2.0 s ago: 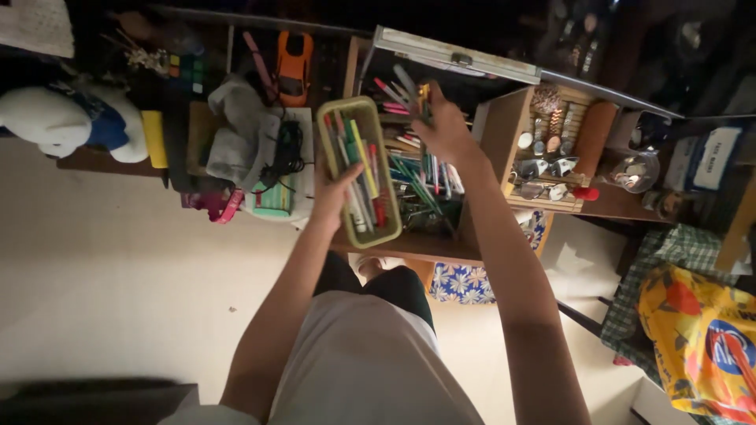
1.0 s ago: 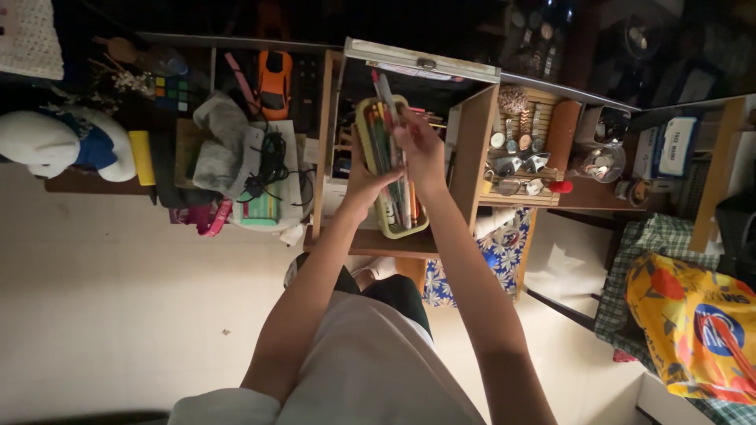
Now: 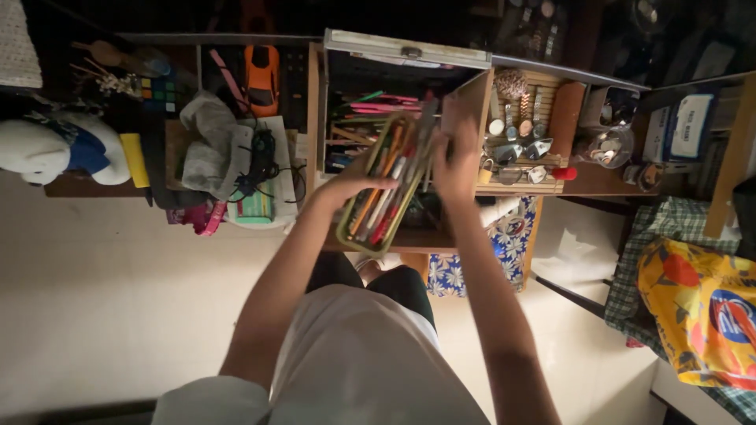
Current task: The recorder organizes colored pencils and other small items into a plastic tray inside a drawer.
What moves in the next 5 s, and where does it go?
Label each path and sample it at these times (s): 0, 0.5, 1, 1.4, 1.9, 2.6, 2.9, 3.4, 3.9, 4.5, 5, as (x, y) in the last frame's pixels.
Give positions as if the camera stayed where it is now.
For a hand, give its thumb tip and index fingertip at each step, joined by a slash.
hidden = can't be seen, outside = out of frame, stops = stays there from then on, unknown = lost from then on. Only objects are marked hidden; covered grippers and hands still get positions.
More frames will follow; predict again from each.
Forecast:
green plastic basket tray: (385, 184) (394, 185) (399, 195) (397, 205) (392, 206) (386, 214) (382, 212) (388, 210) (387, 203) stops
plain wooden pencil: hidden (392, 230) (409, 229) (421, 209) (428, 146) (412, 104) (412, 104) (412, 104) hidden hidden hidden
lavender pen: hidden hidden hidden hidden hidden (434, 152) (434, 152) (434, 152) (436, 149) (443, 140) (387, 124)
left hand: (396, 186)/(394, 145) (399, 190)/(396, 151) (397, 201)/(396, 162) (392, 217)/(403, 178) (391, 218)/(404, 186) (376, 230)/(392, 199) (377, 230)/(385, 192) (381, 227)/(381, 188) (375, 177)/(388, 170) (358, 169)/(372, 161) (365, 150)/(371, 134)
right hand: (446, 129)/(447, 109) (443, 156)/(447, 127) (409, 244)/(402, 225) (430, 213)/(415, 197) (466, 158)/(453, 151) (434, 210)/(436, 207) (429, 207)/(426, 197) (452, 189)/(457, 192) (434, 168)/(449, 155) (452, 169)/(452, 158) (440, 197)/(439, 196)

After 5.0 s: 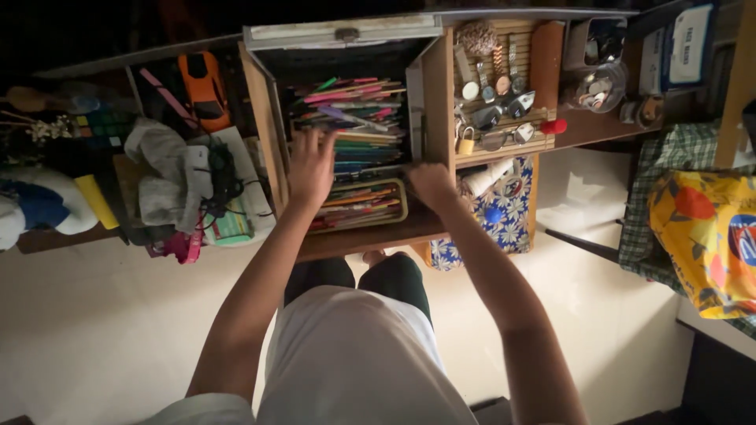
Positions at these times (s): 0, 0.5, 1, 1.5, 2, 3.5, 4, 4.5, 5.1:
white hinged lid of the pencil case: (343, 35) (343, 35) (343, 35) (343, 35) (343, 35) (343, 35) (343, 35) (341, 58) (356, 137)
pale yellow pencil: hidden hidden hidden hidden hidden (423, 173) (329, 100) (324, 101) hidden
left hand: (328, 150)/(330, 131) (341, 174)/(344, 156) (362, 191)/(362, 189) (340, 183)/(344, 175) (339, 191)/(346, 181) (410, 193)/(397, 194) (424, 183)/(407, 164) (339, 153)/(338, 127) (322, 205)/(303, 179)
right hand: (420, 181)/(419, 181) (411, 185)/(410, 187) (426, 161)/(428, 155) (412, 143)/(414, 127) (416, 171)/(417, 160) (424, 136)/(426, 136) (367, 102)/(353, 82) (422, 79)/(397, 47) (411, 173)/(412, 153)

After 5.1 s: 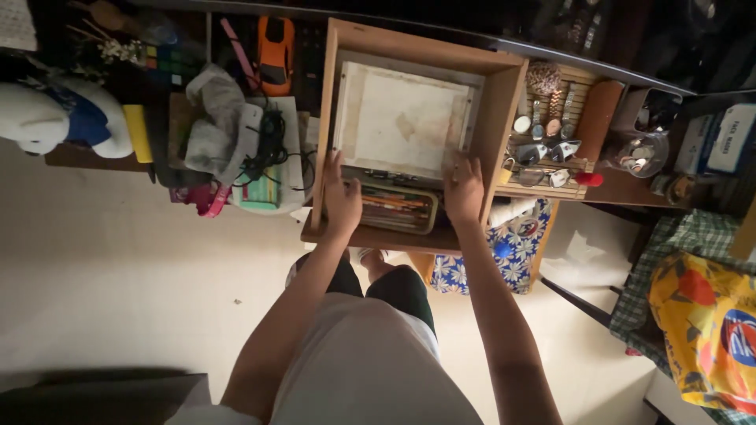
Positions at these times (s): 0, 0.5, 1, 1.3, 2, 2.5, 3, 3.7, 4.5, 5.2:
white hinged lid of the pencil case: (404, 120) (404, 121) (403, 117) (405, 100) (400, 116) (424, 82) (437, 42) (433, 41) stops
bunch of orange and pink colored pencils: hidden hidden hidden hidden hidden (378, 203) (378, 203) (370, 203) (385, 181) (413, 87)
left hand: (353, 179)/(343, 148) (354, 165)/(343, 145) (367, 146)/(347, 112) (348, 108)/(340, 83) (363, 166)/(342, 136) (358, 98)/(345, 59) (367, 72)/(374, 22) (365, 72)/(372, 22) (389, 158)/(393, 133) (387, 105)/(399, 71)
right hand: (448, 170)/(455, 151) (437, 163)/(450, 153) (450, 155)/(457, 151) (474, 135)/(468, 128) (440, 163)/(452, 159) (490, 115)/(487, 114) (387, 212)/(379, 196) (380, 208)/(365, 188) (412, 184)/(389, 168) (410, 124)/(398, 110)

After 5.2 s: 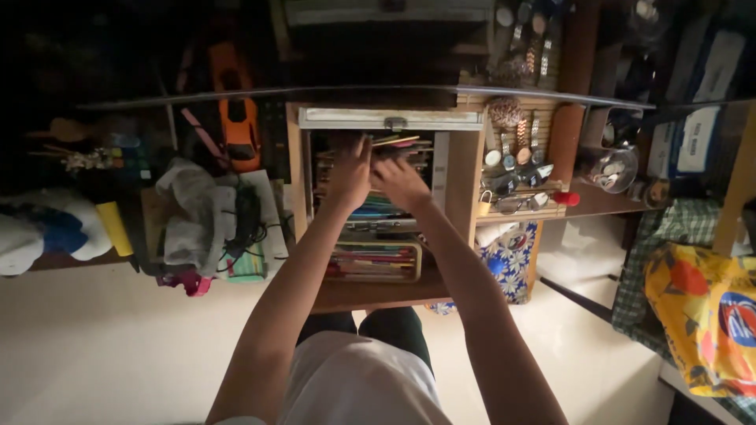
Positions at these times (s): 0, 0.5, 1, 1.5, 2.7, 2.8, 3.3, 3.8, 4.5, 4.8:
bunch of orange and pink colored pencils: (384, 145) (371, 169) (373, 159) (377, 146) (377, 146) (377, 146) hidden hidden hidden hidden
bunch of red and mixed colored pencils: hidden hidden hidden (375, 259) (371, 262) (371, 256) (382, 158) (379, 161) (378, 162) (372, 149)
left hand: (360, 171)/(367, 137) (366, 186)/(348, 158) (374, 184)/(366, 154) (355, 243)/(360, 235) (354, 260)/(356, 251) (356, 260)/(359, 253) (372, 164)/(372, 151) (377, 175)/(380, 140) (374, 190)/(362, 153) (347, 267)/(354, 257)
right hand: (386, 182)/(372, 171) (372, 204)/(378, 168) (370, 193)/(377, 159) (399, 245)/(393, 233) (381, 265)/(379, 258) (382, 261)/(384, 257) (400, 177)/(393, 155) (384, 175)/(386, 144) (387, 200)/(388, 175) (383, 269)/(387, 265)

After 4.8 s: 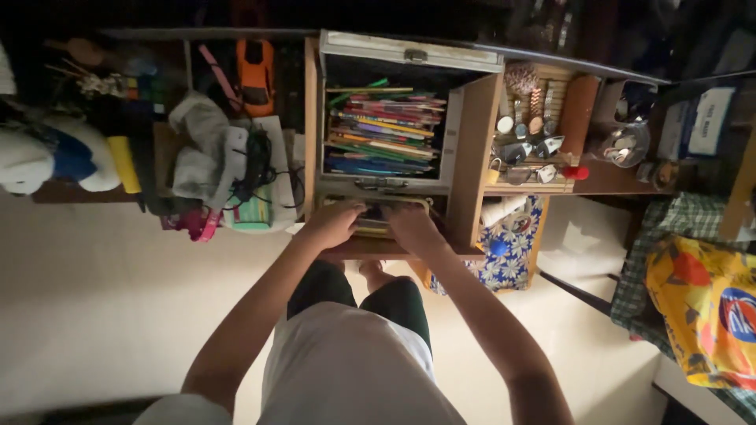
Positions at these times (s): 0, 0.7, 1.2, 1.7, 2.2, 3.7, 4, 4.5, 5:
bunch of yellow and white pens and pencils: (374, 217) (369, 220) (379, 198) (390, 120) (386, 129) (382, 140) stops
bunch of markers and pens: hidden hidden hidden (375, 211) (375, 211) (373, 226) stops
left hand: (357, 223)/(364, 215) (343, 224)/(357, 208) (356, 200)/(372, 181) (370, 140)/(377, 122) (386, 155)/(383, 108) (362, 228)/(372, 217) (353, 222)/(356, 215) (360, 227)/(363, 213) (357, 230)/(361, 219)
right hand: (391, 229)/(395, 226) (381, 236)/(380, 217) (394, 206)/(395, 189) (407, 149)/(403, 130) (389, 159)/(398, 119) (394, 230)/(383, 225) (387, 233)/(380, 220) (380, 232)/(378, 220) (381, 227)/(376, 220)

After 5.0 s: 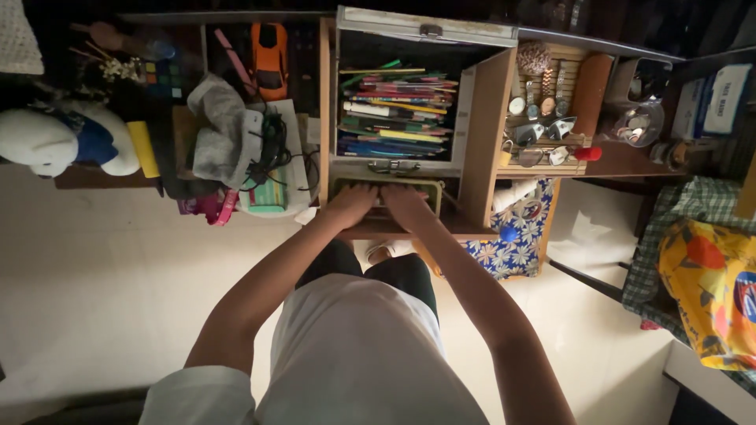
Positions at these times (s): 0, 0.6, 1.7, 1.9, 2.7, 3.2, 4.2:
bunch of markers and pens: (379, 198) (407, 80) (396, 76) stops
white marker with green cap: hidden hidden (391, 146) (395, 171) (415, 184) (413, 187) (410, 193)
few red and pink pens: hidden (381, 183) (381, 183) (381, 183) (390, 204) (394, 205) (397, 196)
left hand: (367, 203)/(371, 193) (395, 92)/(401, 73) (376, 146)/(372, 133) (367, 178)/(363, 176) (377, 201)/(380, 188) (397, 218)/(374, 207) (381, 208)/(380, 196)
right hand: (391, 201)/(387, 194) (417, 103)/(418, 76) (422, 156)/(416, 140) (430, 173)/(423, 160) (439, 200)/(439, 187) stops

